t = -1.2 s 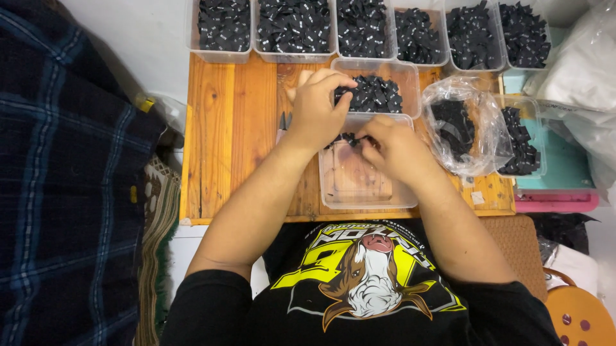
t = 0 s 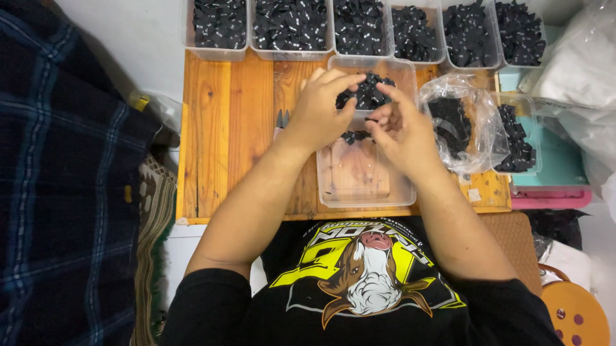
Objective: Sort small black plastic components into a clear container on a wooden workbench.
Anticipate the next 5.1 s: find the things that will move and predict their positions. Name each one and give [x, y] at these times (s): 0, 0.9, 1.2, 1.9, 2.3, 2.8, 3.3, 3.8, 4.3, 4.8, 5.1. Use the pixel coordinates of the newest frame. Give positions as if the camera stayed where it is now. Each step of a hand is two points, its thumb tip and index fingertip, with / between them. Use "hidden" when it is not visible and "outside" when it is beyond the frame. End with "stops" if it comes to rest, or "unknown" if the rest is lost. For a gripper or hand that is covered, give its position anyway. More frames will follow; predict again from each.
left hand: [357, 101]/[366, 87] [371, 114]/[369, 115] [372, 117]/[368, 117] [359, 100]/[356, 100] [363, 107]/[360, 107] [359, 105]/[358, 106] [368, 115]/[367, 112] [368, 117]/[365, 115] [364, 108]/[367, 104] [372, 113]/[363, 113] [364, 97]/[355, 102]
right hand: [370, 124]/[380, 85] [368, 126]/[375, 100] [369, 124]/[373, 110] [377, 115]/[375, 111] [376, 113]/[381, 100] [371, 118]/[369, 114] [378, 116]/[374, 98] [372, 115]/[374, 109] [380, 116]/[378, 98] [379, 117]/[379, 89] [377, 116]/[380, 89]

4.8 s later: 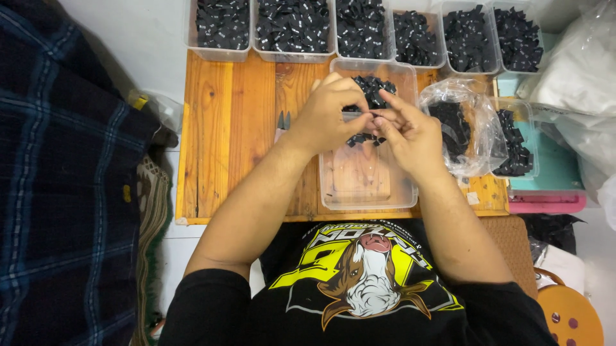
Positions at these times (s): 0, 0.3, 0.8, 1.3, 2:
small black plastic component: [374, 115] [376, 115] [374, 118] [375, 123] [348, 139]
left hand: [373, 116]/[364, 116] [365, 100]/[356, 105] [375, 127]/[371, 124] [375, 123]/[376, 121] [348, 98]/[367, 69]
right hand: [380, 120]/[380, 92] [378, 119]/[381, 92] [373, 122]/[381, 97] [367, 127]/[378, 94] [353, 147]/[359, 136]

